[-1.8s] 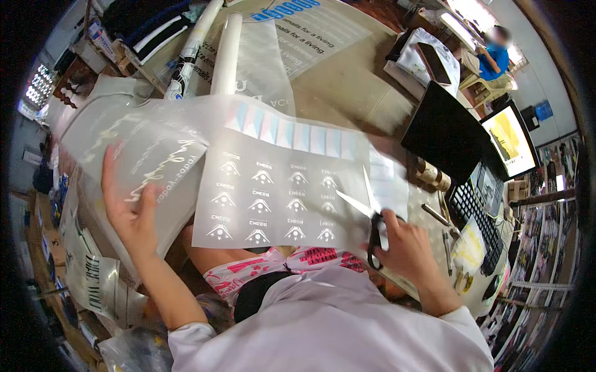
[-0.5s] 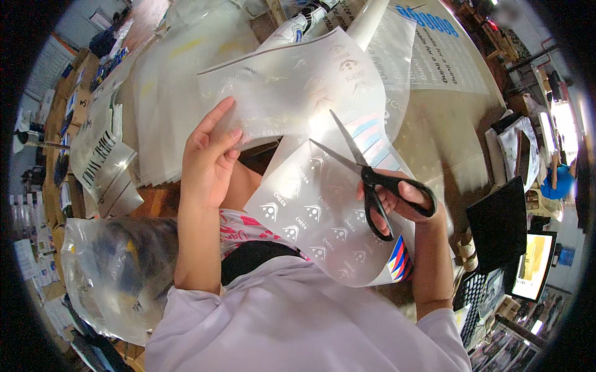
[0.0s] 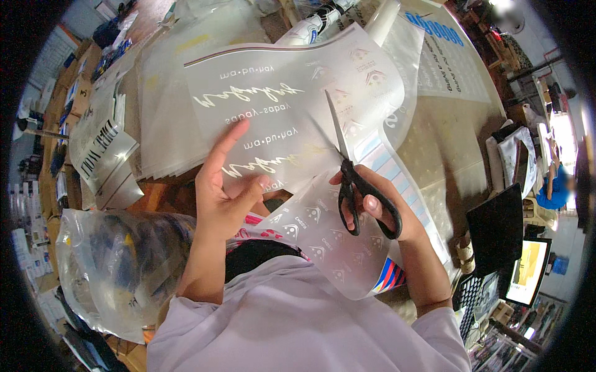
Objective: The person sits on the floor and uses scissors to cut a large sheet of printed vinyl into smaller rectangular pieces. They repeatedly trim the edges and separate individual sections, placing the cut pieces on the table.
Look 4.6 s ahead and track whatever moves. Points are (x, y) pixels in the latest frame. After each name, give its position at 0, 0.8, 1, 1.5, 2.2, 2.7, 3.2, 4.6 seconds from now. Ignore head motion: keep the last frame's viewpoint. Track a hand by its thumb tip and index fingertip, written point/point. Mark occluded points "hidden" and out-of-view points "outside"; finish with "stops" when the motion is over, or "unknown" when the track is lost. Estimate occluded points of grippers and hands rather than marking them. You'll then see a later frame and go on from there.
black-handled scissors: (348, 170) (355, 170) (362, 168) (387, 158) (405, 142) (418, 144) (524, 171) (464, 278)
vinyl sheet with cheer logos and colored triangles: (359, 177) (342, 200) (343, 203) (355, 227) (371, 252) (380, 252) (375, 206) (461, 83)
vinyl piece with yellow Mabuhay script: (256, 116) (255, 101) (262, 93) (305, 100) (327, 136) (330, 153) (484, 125) (433, 250)
left hand: (262, 178)/(245, 126) (260, 169)/(234, 115) (265, 165)/(240, 107) (294, 176)/(281, 107) (292, 206)/(308, 149) (299, 215)/(319, 165) (382, 235)/(407, 216) (455, 108)/(455, 89)
right hand: (365, 200)/(336, 186) (344, 216)/(341, 176) (348, 217)/(347, 175) (366, 202)/(369, 160) (392, 178)/(383, 151) (394, 177)/(393, 145) (510, 159)/(512, 157) (447, 274)/(453, 270)

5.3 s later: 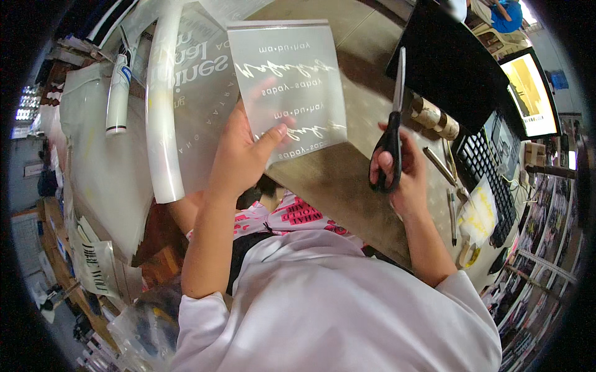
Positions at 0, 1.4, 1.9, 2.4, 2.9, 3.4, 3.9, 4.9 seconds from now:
black-handled scissors: (394, 126) (351, 195) (352, 196) (351, 183) (352, 165) (360, 133) (356, 211) (319, 198)
vinyl piece with yellow Mabuhay script: (289, 88) (299, 124) (300, 124) (298, 123) (300, 125) (299, 122) (298, 113) (308, 117)
left hand: (283, 127)/(274, 86) (322, 167)/(337, 152) (324, 168)/(337, 153) (323, 167)/(337, 155) (326, 171)/(337, 157) (325, 168)/(336, 156) (268, 172)/(278, 150) (282, 166)/(295, 149)
right hand: (376, 155)/(380, 126) (346, 224)/(342, 205) (343, 227)/(342, 206) (340, 211)/(343, 195) (342, 188)/(345, 175) (351, 149)/(353, 139) (357, 249)/(346, 219) (308, 226)/(313, 208)

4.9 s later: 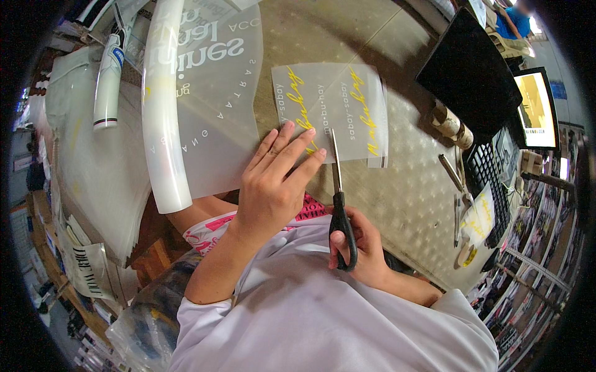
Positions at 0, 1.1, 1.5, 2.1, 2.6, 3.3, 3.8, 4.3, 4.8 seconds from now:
black-handled scissors: (339, 203) (341, 171) (345, 156) (353, 134) (438, 141) (502, 231) (516, 228) (430, 134) (382, 184)
vinyl piece with yellow Mabuhay script: (326, 113) (316, 114) (316, 113) (314, 117) (379, 178) (483, 222) (480, 216) stops
vinyl piece with yellow Mabuhay script: hidden hidden hidden (368, 117) (368, 117) (368, 130) (358, 136) (355, 77) (305, 70)
left hand: (304, 169)/(319, 151) (322, 175)/(331, 151) (323, 177)/(335, 151) (316, 178)/(329, 161) (351, 231)/(365, 228) (346, 102)/(365, 63) (336, 115)/(368, 97) (311, 122)/(313, 94) (308, 101)/(288, 63)
right hand: (330, 233)/(329, 211) (331, 195)/(329, 180) (334, 175)/(331, 164) (342, 153)/(340, 146) (415, 167)/(421, 142) (493, 228)/(504, 232) (516, 223)/(523, 224) (414, 164)/(422, 135) (394, 219)/(362, 192)

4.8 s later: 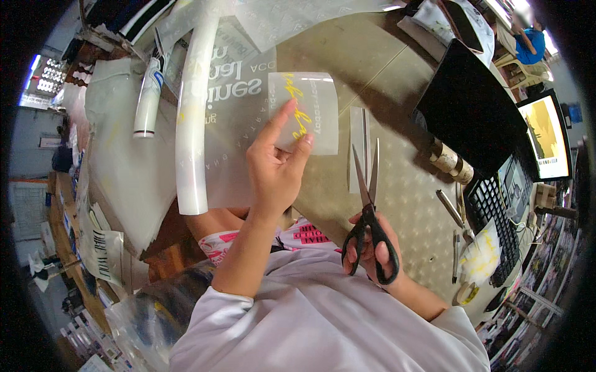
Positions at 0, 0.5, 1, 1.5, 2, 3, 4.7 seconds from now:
black-handled scissors: (369, 213) (362, 218) (361, 217) (362, 214) (372, 204) (448, 223) (380, 141)
vinyl piece with yellow Mabuhay script: (304, 113) (331, 126) (334, 132) (334, 138) (343, 161) (405, 210) (482, 256)
roll of translucent printed vinyl: (191, 112) (191, 112) (191, 112) (191, 112) (191, 112) (191, 112) (183, 91)
Philippines National Team vinyl sheet: (237, 107) (237, 107) (237, 107) (237, 107) (237, 107) (237, 107) (233, 94)
left hand: (308, 138)/(294, 105) (337, 168)/(320, 114) (345, 177)/(324, 121) (348, 187)/(314, 125) (351, 211)/(330, 153) (380, 279)/(400, 230) (203, 174)/(176, 128)
right hand: (373, 244)/(353, 220) (359, 259)/(348, 220) (343, 260)/(350, 220) (345, 256)/(352, 218) (357, 238)/(364, 206) (423, 248)/(446, 223) (357, 164)/(374, 136)

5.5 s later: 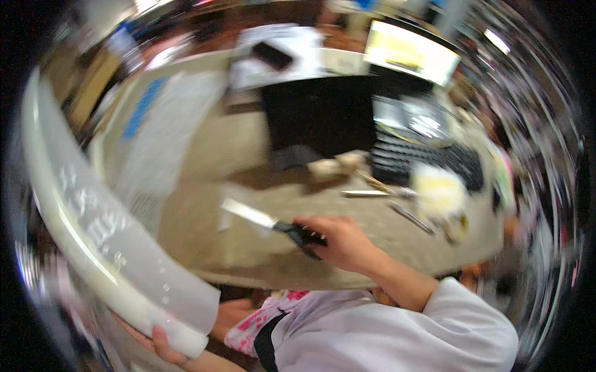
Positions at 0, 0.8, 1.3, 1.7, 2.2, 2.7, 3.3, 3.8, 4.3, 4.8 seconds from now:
black-handled scissors: (284, 228) (330, 234) (330, 234) (330, 234) (335, 232) (360, 231) (298, 294) (251, 318) (242, 305) (214, 285)
roll of translucent printed vinyl: (79, 251) (142, 197) (143, 205) (153, 217) (153, 236) (141, 249) (141, 253) (154, 255) stops
Philippines National Team vinyl sheet: (116, 237) (166, 225) (185, 221) (208, 227) (183, 217) (178, 211) (187, 198) (194, 198) (201, 197) (198, 194)
electric fan with wire grille: hidden (510, 287) (504, 293) (503, 306) hidden hidden hidden hidden hidden hidden
left hand: (155, 333)/(116, 305) (148, 242)/(146, 234) (150, 249)/(139, 236) (168, 257)/(153, 241) (177, 310)/(161, 305) (180, 319)/(179, 301) (190, 306)/(175, 295) (200, 305)/(188, 288) (208, 298)/(188, 285) (210, 301)/(189, 287)
right hand: (309, 245)/(299, 215) (546, 265)/(547, 270) (534, 285)/(539, 289) (538, 271)/(544, 270) (364, 235)/(358, 224) (389, 242)/(388, 229) (317, 317)/(314, 283) (272, 335)/(265, 310) (254, 326)/(250, 300) (219, 302)/(221, 283)

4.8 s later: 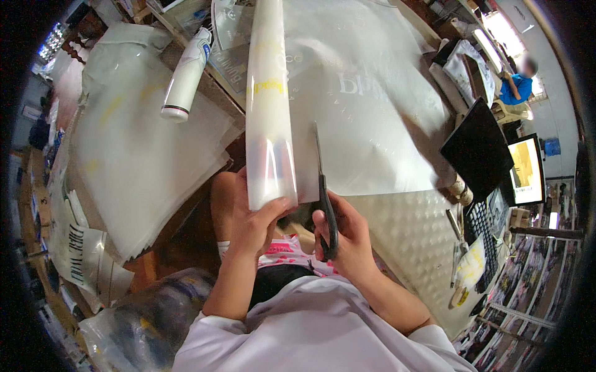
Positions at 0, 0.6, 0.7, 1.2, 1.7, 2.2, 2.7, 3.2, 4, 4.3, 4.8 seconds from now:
black-handled scissors: (323, 191) (313, 102) (312, 92) (305, 39) outside (423, 54) (464, 181) (468, 188) (434, 189) (432, 192) (392, 265)
roll of translucent printed vinyl: (269, 98) (261, 94) (260, 91) (259, 79) (262, 82) (238, 73) (276, 101) stops
Philippines National Team vinyl sheet: (368, 98) (360, 69) (362, 65) (366, 45) (351, 56) (359, 75) (388, 93) (239, 40) (280, 32) (312, 71) (325, 112)
left hand: (283, 201)/(261, 164) (283, 210)/(269, 172) (284, 212)/(270, 172) (282, 217)/(278, 177) (279, 244)/(279, 203) (238, 213)/(253, 170) (314, 172)/(308, 158) unknown
right hand: (314, 214)/(315, 192) (307, 111)/(308, 111) (306, 99)/(308, 102) (296, 38)/(299, 51) outside (420, 61)/(414, 55) (447, 196)/(452, 179) (452, 205)/(455, 184) (419, 212)/(424, 185) (419, 216)/(422, 190) (384, 292)/(380, 266)

